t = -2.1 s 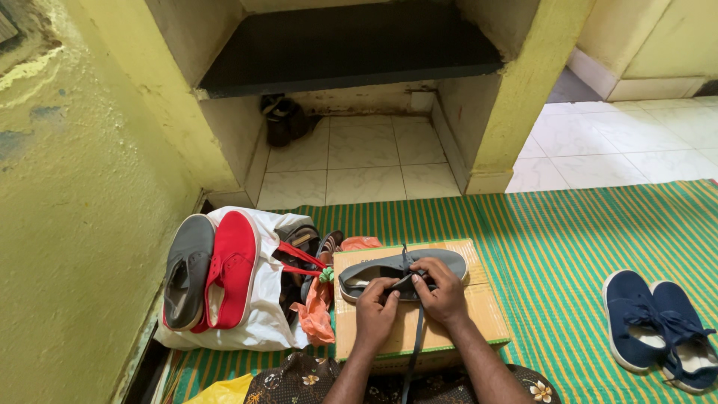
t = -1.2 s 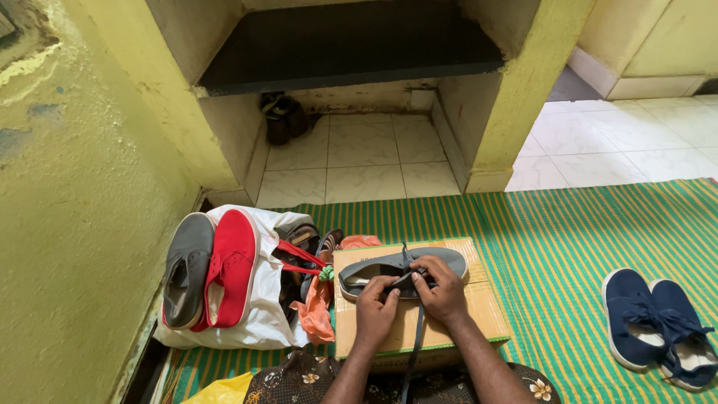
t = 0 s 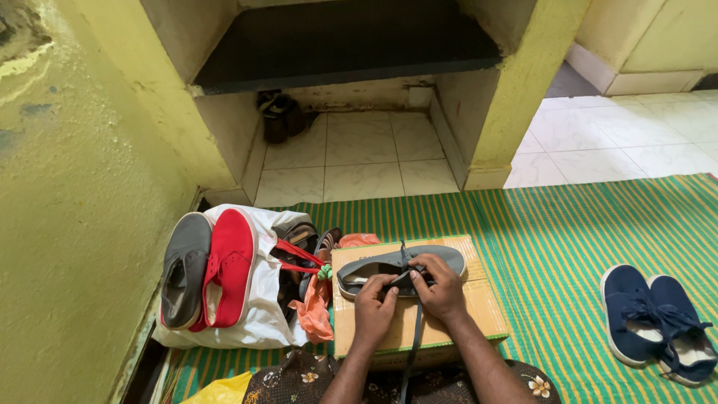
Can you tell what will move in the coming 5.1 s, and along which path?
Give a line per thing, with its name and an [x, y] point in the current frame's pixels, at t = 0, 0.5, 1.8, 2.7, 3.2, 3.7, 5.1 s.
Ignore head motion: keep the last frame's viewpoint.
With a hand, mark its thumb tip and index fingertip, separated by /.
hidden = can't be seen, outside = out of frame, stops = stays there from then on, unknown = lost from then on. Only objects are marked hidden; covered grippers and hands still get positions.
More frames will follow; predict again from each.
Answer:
left hand: [395, 288]/[396, 279] [396, 285]/[396, 277] [419, 278]/[417, 270] unknown

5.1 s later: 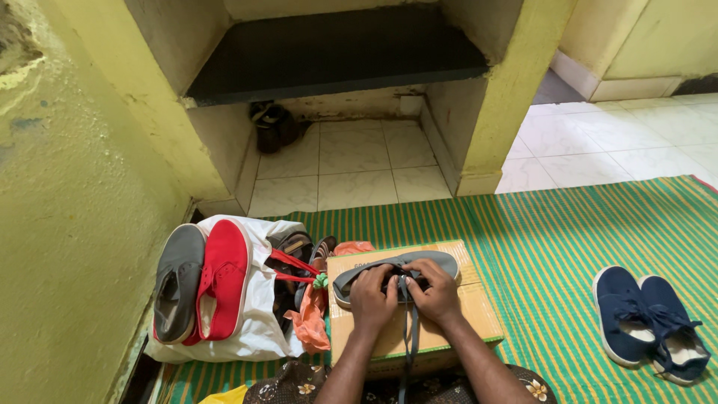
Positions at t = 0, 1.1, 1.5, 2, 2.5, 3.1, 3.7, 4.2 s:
dark grey shoelace: [412, 319] [414, 320] [414, 322] [414, 322] [413, 323] [429, 311] [385, 307] [402, 295]
right hand: [409, 279]/[407, 266] [420, 281]/[409, 267] [421, 282]/[409, 267] [422, 282]/[409, 267] [421, 282]/[409, 267] [446, 320]/[439, 304] [387, 293]/[374, 274] [405, 267]/[403, 257]

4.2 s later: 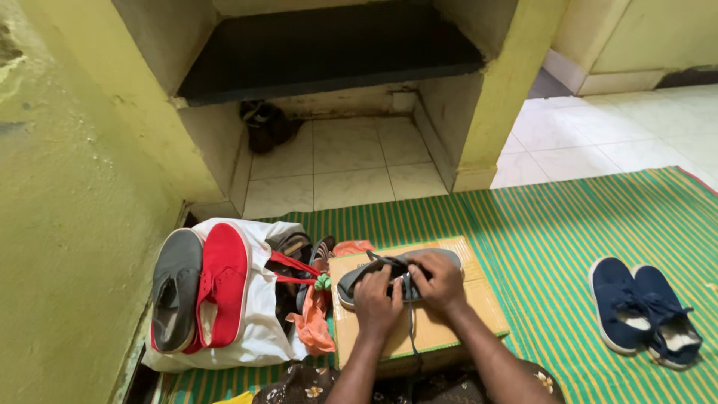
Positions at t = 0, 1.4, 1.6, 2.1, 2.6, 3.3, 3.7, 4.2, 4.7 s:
right hand: [411, 266]/[409, 255] [414, 269]/[414, 265] [414, 270]/[414, 266] [414, 269]/[415, 265] [415, 268]/[416, 265] [417, 268]/[419, 266] [420, 267]/[421, 266] [414, 269]/[414, 264] [419, 266]/[420, 264]

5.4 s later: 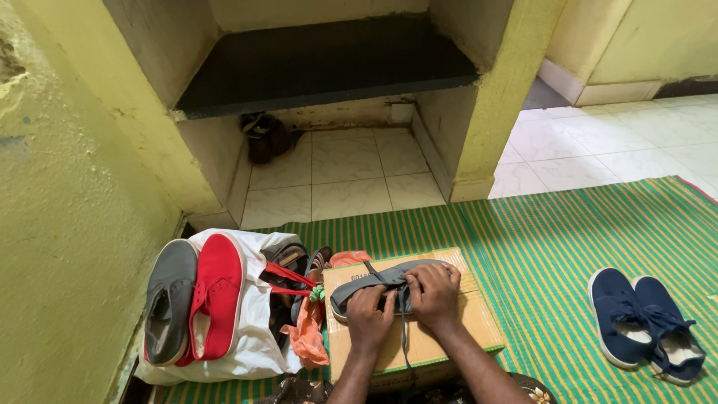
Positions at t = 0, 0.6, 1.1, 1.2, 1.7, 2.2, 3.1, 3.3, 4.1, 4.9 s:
right hand: [412, 274]/[412, 274] [407, 278]/[405, 271] [418, 269]/[419, 257] [407, 277]/[406, 263] [425, 265]/[423, 265] [405, 278]/[402, 268] [444, 259]/[448, 249] [411, 277]/[406, 262] [429, 264]/[428, 266] [415, 273]/[414, 267]

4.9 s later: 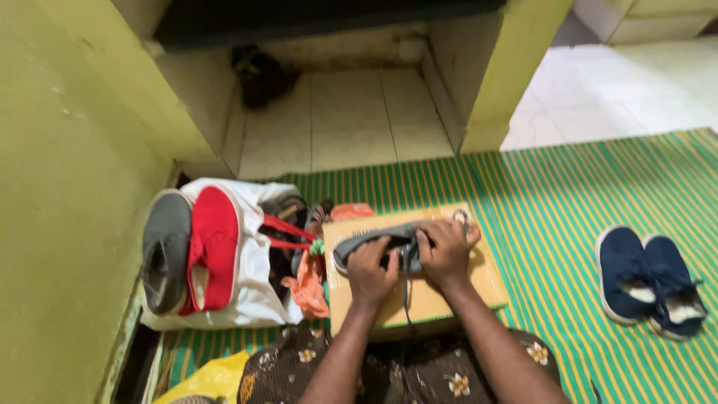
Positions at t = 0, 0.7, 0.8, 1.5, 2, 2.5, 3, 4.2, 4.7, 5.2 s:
dark grey shoelace: [405, 269] [407, 269] [407, 268] [405, 268] [404, 268] [407, 263] [481, 252] [402, 277] [401, 274] [401, 280]
left hand: [396, 253]/[389, 237] [396, 255]/[389, 241] [397, 255]/[389, 241] [396, 254]/[393, 242] [395, 255]/[393, 239] [398, 261]/[393, 241] [395, 265]/[395, 253] [394, 261]/[390, 246] [392, 262]/[390, 254] [393, 261]/[392, 257]
right hand: [419, 232]/[418, 226] [445, 220]/[442, 219] [446, 218]/[443, 218] [408, 245]/[401, 234] [404, 237]/[407, 233] [435, 210]/[434, 213] [700, 251]/[682, 278] [415, 257]/[413, 243] [413, 258]/[410, 251] [408, 263]/[407, 254]

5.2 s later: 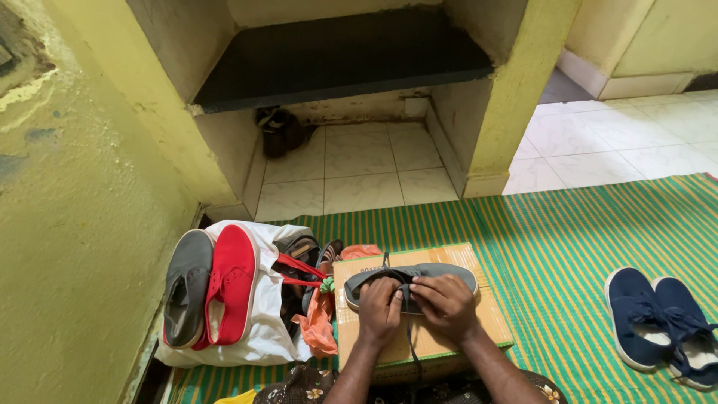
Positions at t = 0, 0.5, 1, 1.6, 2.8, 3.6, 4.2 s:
right hand: [414, 294]/[413, 284] [414, 291]/[414, 283] [418, 289]/[418, 280] [420, 297]/[416, 289] [423, 288]/[428, 286] [442, 279]/[446, 273] [423, 298]/[423, 285]

